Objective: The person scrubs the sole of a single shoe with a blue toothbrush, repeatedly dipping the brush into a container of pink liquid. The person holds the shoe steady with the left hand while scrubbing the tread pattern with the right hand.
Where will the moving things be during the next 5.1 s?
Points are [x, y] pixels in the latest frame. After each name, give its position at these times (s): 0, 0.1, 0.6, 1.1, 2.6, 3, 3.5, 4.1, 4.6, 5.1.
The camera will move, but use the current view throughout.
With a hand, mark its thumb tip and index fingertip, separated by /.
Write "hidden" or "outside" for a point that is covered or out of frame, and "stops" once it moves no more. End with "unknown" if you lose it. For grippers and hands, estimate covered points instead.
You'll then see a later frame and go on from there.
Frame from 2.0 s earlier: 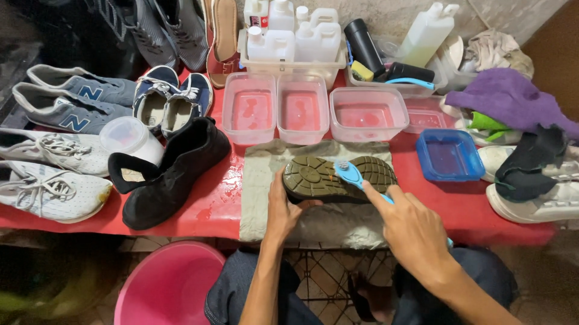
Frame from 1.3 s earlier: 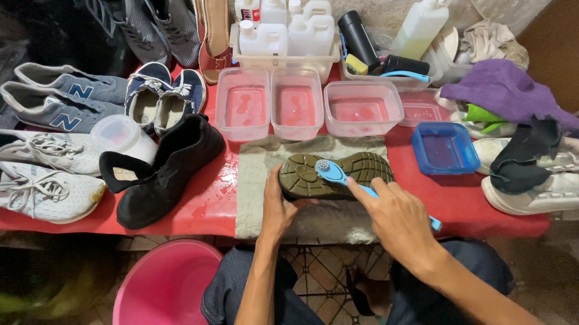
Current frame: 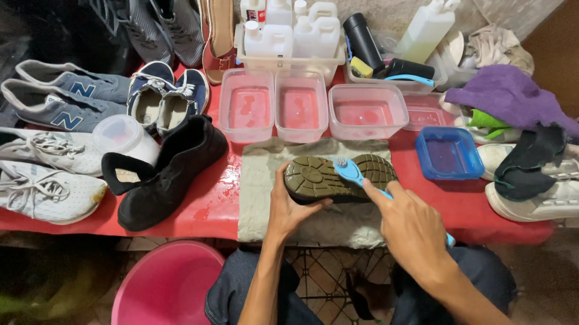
blue toothbrush: [385, 194] [379, 199] [369, 183] [385, 166] [353, 175] [365, 191] [387, 169] [407, 164] [387, 180] [402, 179]
right hand: [394, 211]/[366, 182] [388, 219]/[360, 186] [376, 195]/[350, 182] [392, 179]/[368, 167] [361, 186]/[343, 174] [378, 211]/[346, 178] [393, 180]/[370, 165] [410, 178]/[390, 164] [395, 195]/[368, 183] [406, 198]/[384, 180]

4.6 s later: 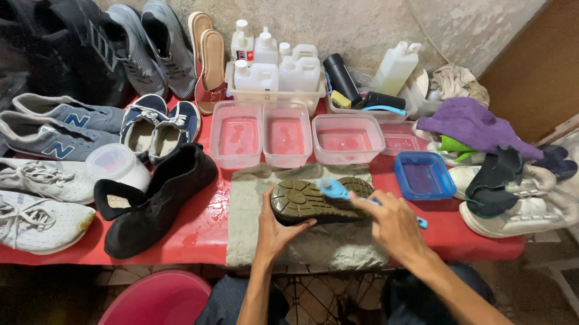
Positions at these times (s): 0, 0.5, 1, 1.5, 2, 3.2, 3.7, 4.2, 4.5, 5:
blue toothbrush: [369, 202] [383, 201] [393, 200] [387, 211] [395, 194] [371, 207] [366, 193] [380, 215] [371, 206] [340, 196]
right hand: [377, 216]/[351, 206] [387, 219]/[366, 202] [400, 214]/[381, 201] [395, 226]/[375, 211] [402, 207]/[384, 193] [378, 218]/[357, 202] [361, 194]/[351, 192] [383, 223]/[365, 212] [371, 209]/[352, 199] [340, 200]/[325, 194]

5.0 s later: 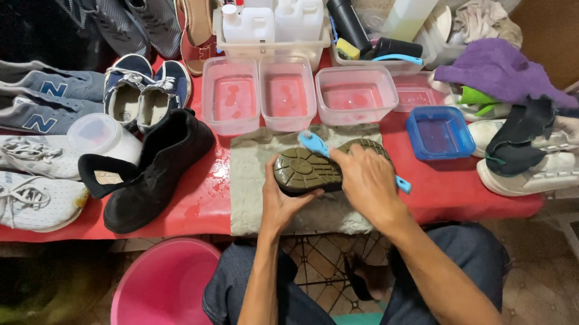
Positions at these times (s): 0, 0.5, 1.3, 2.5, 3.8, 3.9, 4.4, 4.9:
black shoe with olive sole: [328, 170] [328, 170] [326, 165] [341, 173] stops
blue toothbrush: [347, 159] [357, 153] [315, 104] [371, 200] [386, 163] [395, 164] [389, 209] [385, 184]
left hand: [325, 194]/[283, 151] [326, 195]/[283, 152] [324, 192]/[279, 153] [326, 201]/[292, 157] stops
right hand: [349, 164]/[331, 158] [361, 156]/[341, 153] [311, 107]/[311, 106] [376, 218]/[350, 186] [390, 175]/[377, 157] [401, 171]/[391, 155] [394, 225]/[386, 200] [389, 196]/[383, 172]

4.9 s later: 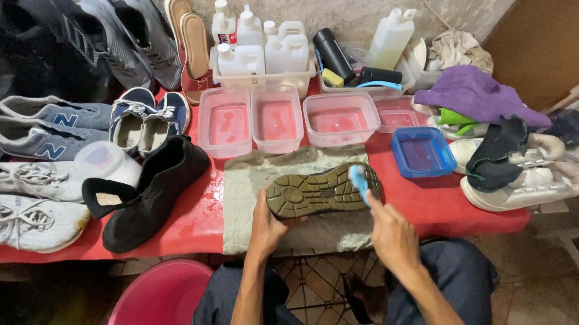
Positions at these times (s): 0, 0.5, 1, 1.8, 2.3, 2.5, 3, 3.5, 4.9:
black shoe with olive sole: [323, 191] [317, 189] [315, 190] [319, 178] [321, 180] stops
blue toothbrush: [370, 201] [309, 117] [299, 127] [331, 190] [348, 199] [381, 190] [391, 196] [332, 196] [376, 217]
left hand: [307, 216]/[279, 178] [308, 217]/[275, 180] [308, 217]/[277, 180] [306, 202]/[274, 177] [303, 202]/[275, 181] [304, 206]/[275, 183] [300, 202]/[275, 184] [300, 201]/[275, 180] [302, 204]/[267, 182]
right hand: [375, 213]/[368, 190] [307, 119]/[307, 120] [299, 128]/[302, 130] [341, 198]/[313, 192] [355, 214]/[327, 195] [392, 203]/[375, 185] [399, 203]/[388, 185] [346, 217]/[328, 186] [392, 236]/[373, 206]

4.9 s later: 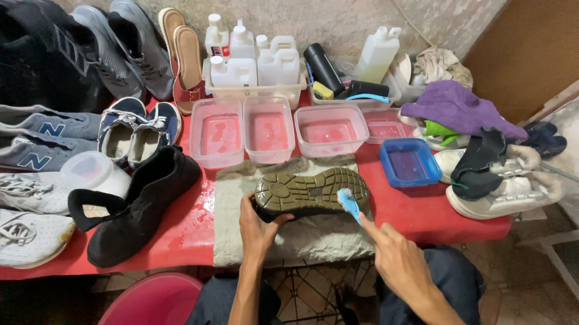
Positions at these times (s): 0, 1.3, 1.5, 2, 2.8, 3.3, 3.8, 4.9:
blue toothbrush: [365, 225] [298, 132] [291, 136] [299, 133] [303, 144] [394, 126] [410, 130] [375, 197]
left hand: [292, 213]/[257, 192] [294, 217]/[260, 192] [296, 216]/[260, 192] [296, 218]/[258, 193] [298, 217]/[251, 183] [303, 218]/[259, 184] [301, 217]/[257, 183] [301, 216]/[262, 182]
right hand: [381, 244]/[361, 214] [291, 130]/[294, 134] [286, 136]/[288, 140] [298, 139]/[296, 140] [304, 149]/[297, 149] [398, 129]/[388, 122] [404, 125]/[400, 126] [380, 206]/[367, 184]

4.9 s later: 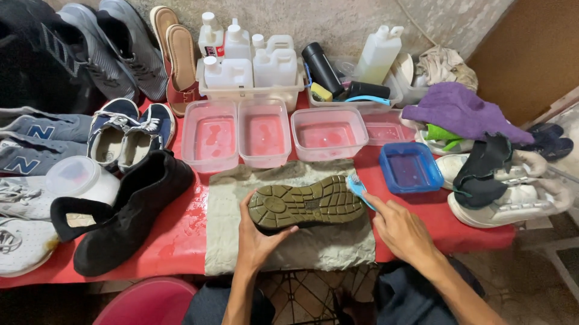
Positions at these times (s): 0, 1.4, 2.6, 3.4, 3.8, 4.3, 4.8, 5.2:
blue toothbrush: [374, 207] [309, 228] [358, 215] [359, 241] [360, 234] [368, 198] [373, 211] [362, 227]
right hand: [379, 216]/[366, 192] [312, 241]/[297, 211] [356, 222]/[349, 201] [362, 250]/[352, 225] [361, 241]/[355, 217] [369, 200]/[362, 185] [374, 213]/[367, 198] [365, 231]/[355, 210]

